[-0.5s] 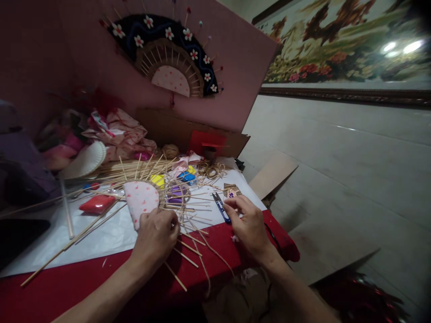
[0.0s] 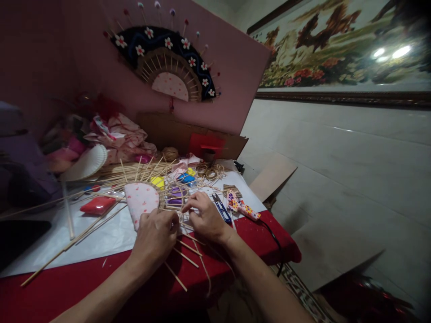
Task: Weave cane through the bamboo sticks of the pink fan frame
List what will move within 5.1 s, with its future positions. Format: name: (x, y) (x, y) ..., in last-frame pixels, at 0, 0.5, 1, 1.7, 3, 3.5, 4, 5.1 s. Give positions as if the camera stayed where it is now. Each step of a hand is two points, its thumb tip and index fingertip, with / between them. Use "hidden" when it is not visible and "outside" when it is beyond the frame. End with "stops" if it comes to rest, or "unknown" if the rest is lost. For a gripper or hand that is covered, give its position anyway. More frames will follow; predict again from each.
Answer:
right hand: (193, 210)/(182, 212) (192, 215)/(178, 220) stops

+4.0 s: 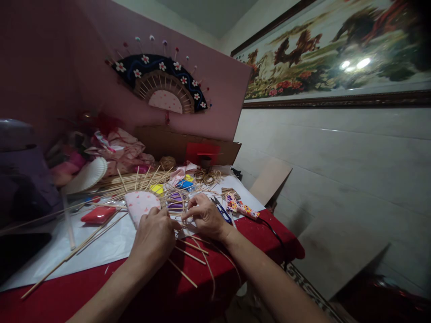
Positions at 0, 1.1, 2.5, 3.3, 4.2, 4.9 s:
pink fan frame with bamboo sticks: (156, 211) (156, 211) (154, 212) (154, 208) (141, 188) (141, 188)
tan weaving cane strand: (207, 262) (207, 261) (207, 261) (208, 260) (203, 259) (210, 234)
left hand: (170, 227)/(182, 230) (172, 226)/(183, 231) (149, 205)/(149, 200) (148, 204)/(146, 201) (135, 188)/(133, 180) (132, 188)/(132, 179)
right hand: (195, 215)/(182, 221) (191, 218)/(182, 223) (192, 218)/(181, 223) (196, 217)/(183, 222) (200, 243)/(197, 232) (217, 231)/(216, 236)

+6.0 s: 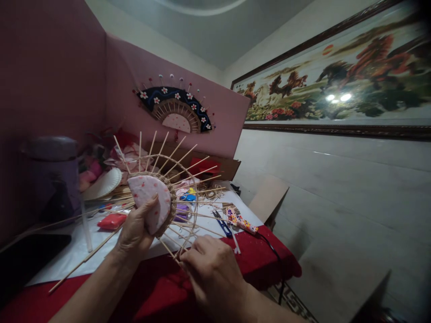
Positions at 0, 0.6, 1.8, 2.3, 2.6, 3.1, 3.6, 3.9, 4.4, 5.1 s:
tan weaving cane strand: (186, 245) (196, 250) (198, 240) (196, 242) (192, 241) (194, 237) (222, 254) (218, 254) (187, 247) (200, 277)
left hand: (159, 198)/(162, 193) (162, 198)/(164, 193) (157, 198)/(157, 190) (154, 196)/(155, 188) (158, 198)/(157, 189) (161, 198)/(165, 192) (159, 197)/(161, 189) (158, 196)/(163, 189) (163, 199)/(168, 193) (163, 198)/(165, 192)
right hand: (185, 266)/(182, 269) (202, 226)/(199, 229) (196, 248)/(201, 254) (199, 246)/(200, 251) (202, 243)/(198, 250) (205, 242)/(199, 247) (231, 230)/(230, 238) (227, 232)/(226, 234) (186, 251)/(192, 256) (242, 222)/(237, 222)

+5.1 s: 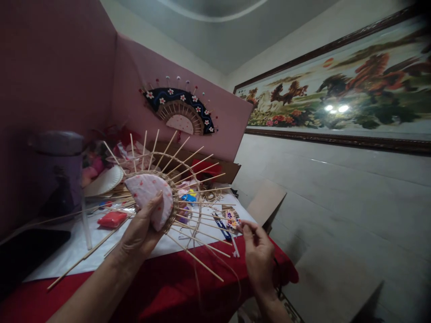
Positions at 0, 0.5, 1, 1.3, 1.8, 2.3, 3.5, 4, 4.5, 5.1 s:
pink fan frame with bamboo sticks: (165, 196) (168, 195) (169, 193) (170, 193) (169, 193) (165, 195) (186, 175) (172, 173) (179, 181) (180, 178)
tan weaving cane strand: (198, 278) (196, 274) (196, 274) (195, 274) (196, 274) (202, 277) (212, 254) (210, 255) (213, 258) (211, 226)
left hand: (164, 197)/(166, 192) (168, 199)/(170, 192) (171, 199)/(172, 193) (172, 199)/(174, 193) (172, 198)/(174, 192) (165, 196)/(168, 190) (201, 192)/(204, 186) (194, 194)/(203, 191) (188, 195)/(192, 192) (190, 195)/(190, 194)
right hand: (241, 225)/(236, 224) (210, 222)/(202, 210) (209, 213)/(207, 213) (210, 213)/(207, 215) (209, 214)/(204, 211) (247, 237)/(241, 238) (206, 204)/(201, 206) (201, 204)/(196, 202) (205, 212)/(198, 213) (211, 215)/(205, 216)

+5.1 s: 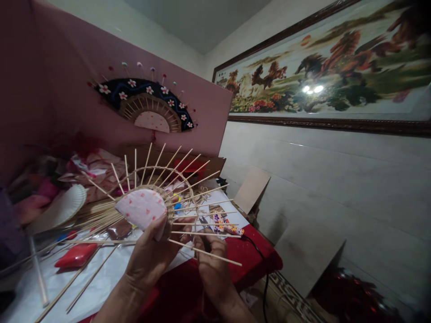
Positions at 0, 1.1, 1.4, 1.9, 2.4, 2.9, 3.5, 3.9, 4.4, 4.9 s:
pink fan frame with bamboo sticks: (154, 201) (158, 203) (158, 203) (159, 204) (160, 204) (160, 204) (158, 202) (160, 204) (150, 202) (128, 202)
tan weaving cane strand: (196, 247) (199, 280) (199, 279) (199, 279) (198, 279) (199, 279) (198, 281) (197, 283) (196, 283) (192, 281)
left hand: (169, 217)/(168, 219) (169, 219)/(174, 216) (169, 218)/(173, 217) (170, 219)/(174, 217) (169, 219)/(173, 216) (169, 219)/(172, 217) (172, 220)/(175, 218) (174, 221)/(179, 219) (175, 220)/(181, 219) (180, 222)/(185, 221)
right hand: (195, 235)/(189, 235) (198, 239)/(193, 232) (200, 240)/(194, 236) (200, 234)/(193, 232) (198, 242)/(195, 237) (201, 239)/(198, 230) (201, 236)/(202, 232) (202, 236)/(200, 231) (226, 220)/(224, 217) (206, 230)/(205, 225)

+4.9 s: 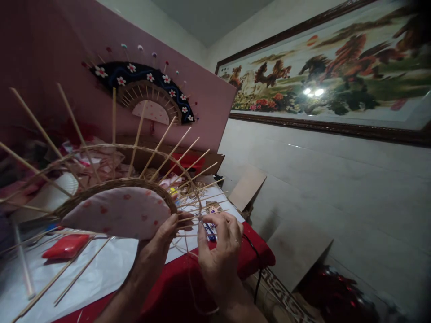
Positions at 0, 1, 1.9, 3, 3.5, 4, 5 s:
floral hot glue gun: (213, 214) hidden (220, 218) (223, 220) stops
tan weaving cane strand: (189, 276) (190, 271) (190, 266) (189, 267) stops
left hand: (178, 216)/(183, 215) (174, 211)/(179, 211) (162, 208)/(169, 204) (171, 211)/(177, 211) stops
right hand: (205, 225)/(203, 220) (206, 232)/(202, 218) (222, 224)/(222, 215) (218, 230)/(226, 258) (220, 228)/(226, 252) (221, 228)/(226, 253) (220, 228)/(226, 255)

